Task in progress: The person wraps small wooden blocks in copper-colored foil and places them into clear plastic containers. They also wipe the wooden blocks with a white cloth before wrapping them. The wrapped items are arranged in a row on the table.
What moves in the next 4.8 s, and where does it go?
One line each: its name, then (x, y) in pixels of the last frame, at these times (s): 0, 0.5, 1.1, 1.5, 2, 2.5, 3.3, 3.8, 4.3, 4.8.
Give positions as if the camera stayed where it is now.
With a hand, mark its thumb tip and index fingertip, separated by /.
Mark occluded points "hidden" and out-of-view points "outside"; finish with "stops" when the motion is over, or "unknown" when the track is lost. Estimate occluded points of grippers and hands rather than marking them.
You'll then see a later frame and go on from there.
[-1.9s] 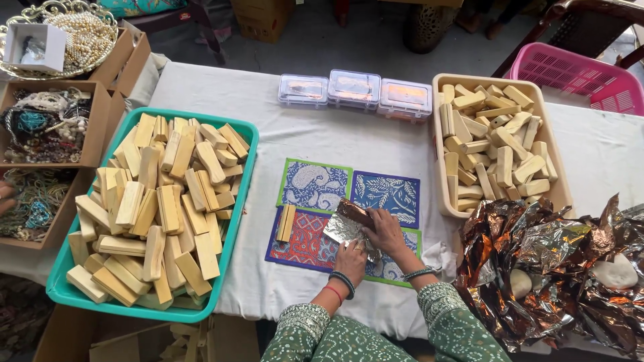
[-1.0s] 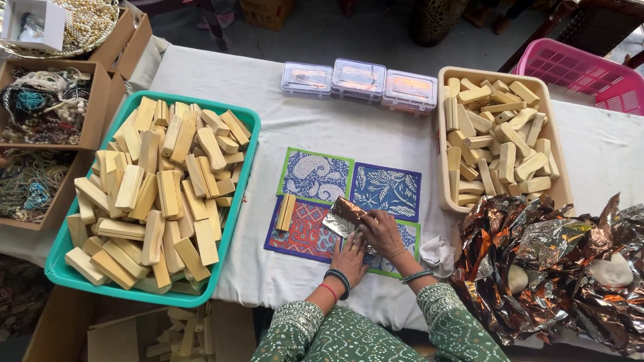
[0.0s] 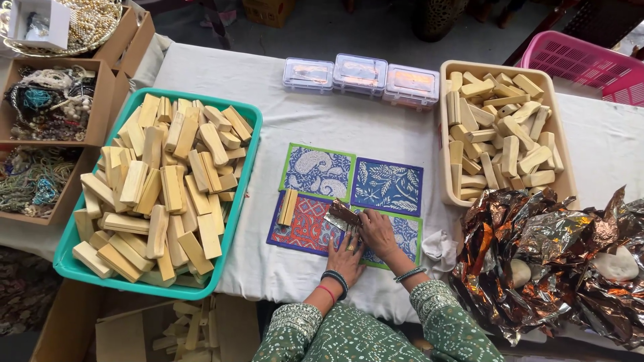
copper foil-wrapped roll: (343, 216) (343, 222) (345, 227) (341, 232) (327, 237) (318, 244) (304, 238) (297, 239) (308, 240) (306, 232)
left hand: (364, 267)/(364, 240) (358, 270)/(361, 249) (348, 238)/(340, 233) (346, 236)/(345, 230) (311, 224)/(311, 227) (288, 228)/(288, 230) (285, 234)/(269, 225) (295, 254)/(294, 234) (295, 258)/(297, 233) (322, 243)/(317, 224)
right hand: (359, 227)/(359, 213) (357, 237)/(355, 221) (357, 243)/(359, 219) (345, 253)/(348, 232) (343, 245)/(343, 239) (335, 249)/(335, 242) (323, 242)/(325, 233) (321, 254)/(314, 238) (330, 260)/(319, 242) (457, 260)/(464, 254)

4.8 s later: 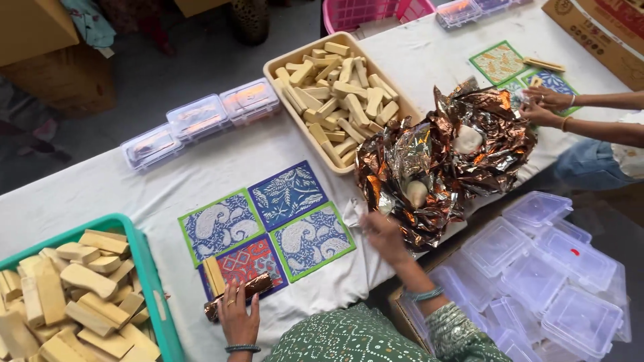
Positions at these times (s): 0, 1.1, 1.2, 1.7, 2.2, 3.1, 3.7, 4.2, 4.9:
copper and silver foil sheet: (415, 156) (422, 155) (398, 158) (311, 179) (289, 225) (286, 227) (287, 236) (286, 233) (290, 231)
left hand: (256, 296)/(241, 283) (288, 262)/(279, 249) (292, 257)/(283, 244) (270, 250)/(279, 241) (250, 239)/(258, 238) (274, 270)/(270, 267) (292, 259)/(283, 242) (308, 265)/(293, 239) (307, 255)/(297, 238)
right hand: (361, 230)/(362, 223) (457, 155)/(455, 152) (447, 156)/(446, 154) (342, 189)/(336, 185) (305, 254)/(298, 251) (294, 226)/(303, 237) (305, 259)/(294, 241) (307, 235)/(305, 217) (222, 276)/(206, 278)

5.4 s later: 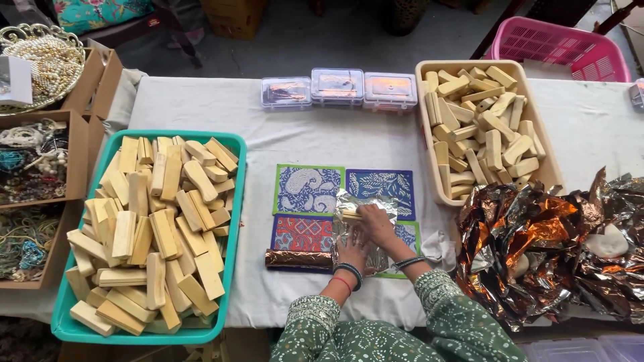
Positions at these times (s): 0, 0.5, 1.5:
small bunch of wooden sticks: (355, 214) (364, 215) (368, 216)
right hand: (356, 224)/(357, 213) (367, 218)/(369, 207) (383, 217)/(381, 212)

